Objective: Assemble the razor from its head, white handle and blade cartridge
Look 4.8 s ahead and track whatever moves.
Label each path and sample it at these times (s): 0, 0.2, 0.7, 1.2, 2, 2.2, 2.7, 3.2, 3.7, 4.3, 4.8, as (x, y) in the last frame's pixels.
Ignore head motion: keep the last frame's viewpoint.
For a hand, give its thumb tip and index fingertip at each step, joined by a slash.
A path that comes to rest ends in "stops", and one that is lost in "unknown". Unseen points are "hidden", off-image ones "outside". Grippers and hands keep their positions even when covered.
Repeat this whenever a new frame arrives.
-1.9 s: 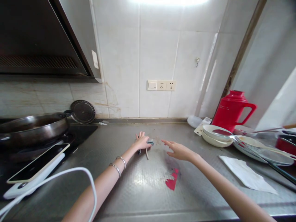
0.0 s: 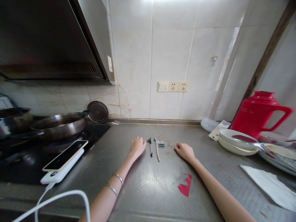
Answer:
black and silver razor handle: (151, 148) (151, 148) (151, 148) (151, 148) (151, 148) (151, 148) (151, 148) (151, 148) (151, 148) (152, 144) (145, 142)
left hand: (145, 141)/(143, 143) (138, 139)/(135, 139) (140, 141)/(136, 139) (155, 151)/(150, 150) (151, 147)/(147, 148) (142, 141)/(140, 141) (130, 141)/(127, 138) (129, 141)/(126, 138) (151, 143)/(148, 144) (153, 140)/(151, 144) (147, 135)/(148, 140)
right hand: (176, 146)/(178, 151) (176, 146)/(178, 151) (176, 146)/(178, 151) (176, 146)/(177, 150) (176, 146)/(178, 150) (176, 146)/(177, 150) (181, 144)/(181, 141) stops

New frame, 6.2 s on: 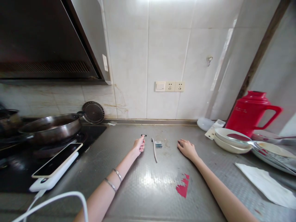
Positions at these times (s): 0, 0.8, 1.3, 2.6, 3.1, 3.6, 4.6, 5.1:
right hand: (179, 145)/(178, 142) (179, 144)/(178, 142) (179, 145)/(178, 142) (148, 132)/(147, 134) (148, 133)/(147, 133) (148, 133)/(147, 133) (146, 139)/(145, 140) (153, 143)/(154, 142)

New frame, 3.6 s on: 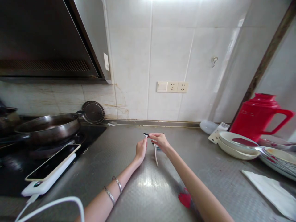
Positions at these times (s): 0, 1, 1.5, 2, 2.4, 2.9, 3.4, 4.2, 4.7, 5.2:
black and silver razor handle: (145, 142) (142, 140) (143, 140) (143, 139) (146, 138) (149, 141) (151, 144) stops
dark razor blade cartridge: (146, 134) (147, 139) (147, 142) (147, 142) hidden hidden hidden hidden hidden hidden
white toothbrush: (155, 154) (155, 154) (155, 154) (155, 147) (164, 134) (166, 134) (166, 138) (167, 139) (170, 138) (165, 141)
left hand: (146, 137)/(146, 146) (144, 136)/(144, 144) (144, 136)/(145, 144) (145, 137)/(147, 141) (149, 139)/(149, 139) (153, 143)/(151, 142) (156, 145)/(153, 144) stops
right hand: (149, 136)/(149, 136) (147, 141)/(146, 143) (154, 146)/(156, 145) (156, 152)/(154, 150) (168, 138)/(164, 138) (168, 137)/(165, 135) (167, 138)/(164, 138) (168, 140)/(165, 139) (169, 139)/(166, 138) (166, 141)/(164, 139)

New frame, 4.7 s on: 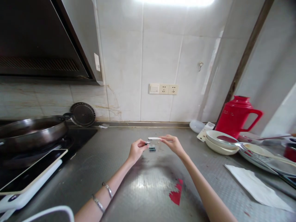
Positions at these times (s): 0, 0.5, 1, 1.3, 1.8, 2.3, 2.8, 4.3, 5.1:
white toothbrush: (160, 139) (155, 141) (160, 140) (157, 140) (160, 140) (157, 140) (159, 139) (156, 140) (153, 146)
left hand: (149, 147)/(146, 146) (149, 147)/(145, 146) (149, 147)/(146, 146) (148, 147)/(145, 146) (148, 146)/(145, 145) (148, 146)/(144, 145) (149, 147)/(146, 146) (140, 140)/(143, 143) (144, 141)/(144, 145)
right hand: (160, 139)/(158, 139) (158, 142)/(155, 140) (160, 141)/(159, 140) (159, 142)/(157, 140) (160, 141)/(158, 140) (160, 142)/(157, 140) (161, 141)/(159, 139) (154, 140)/(153, 136) (152, 145)/(151, 139)

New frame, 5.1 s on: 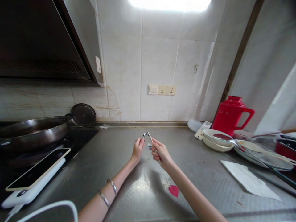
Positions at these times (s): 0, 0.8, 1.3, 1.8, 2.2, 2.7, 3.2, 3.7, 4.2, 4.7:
white toothbrush: (153, 142) (153, 142) (152, 147) (151, 148) (148, 147) (144, 148) (159, 132) (156, 136) (154, 138) (154, 140)
right hand: (152, 143)/(150, 138) (152, 142)/(150, 137) (151, 145)/(150, 140) (150, 145)/(149, 141) (147, 145)/(149, 140) (144, 148)/(145, 142) (159, 133)/(158, 128) (156, 138)/(154, 134) (154, 139)/(152, 136) (154, 140)/(152, 138)

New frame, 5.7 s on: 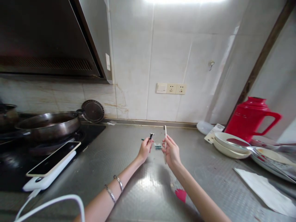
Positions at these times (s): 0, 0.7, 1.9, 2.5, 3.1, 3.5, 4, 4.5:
white toothbrush: (166, 143) (158, 151) (156, 153) (160, 152) (162, 137) (163, 140) (162, 138) (161, 138)
right hand: (166, 137)/(165, 134) (157, 144)/(155, 149) (155, 147)/(154, 152) (159, 145)/(156, 147) (158, 135)/(160, 141) (158, 137)/(162, 144) (159, 136)/(161, 143) (158, 136)/(160, 141)

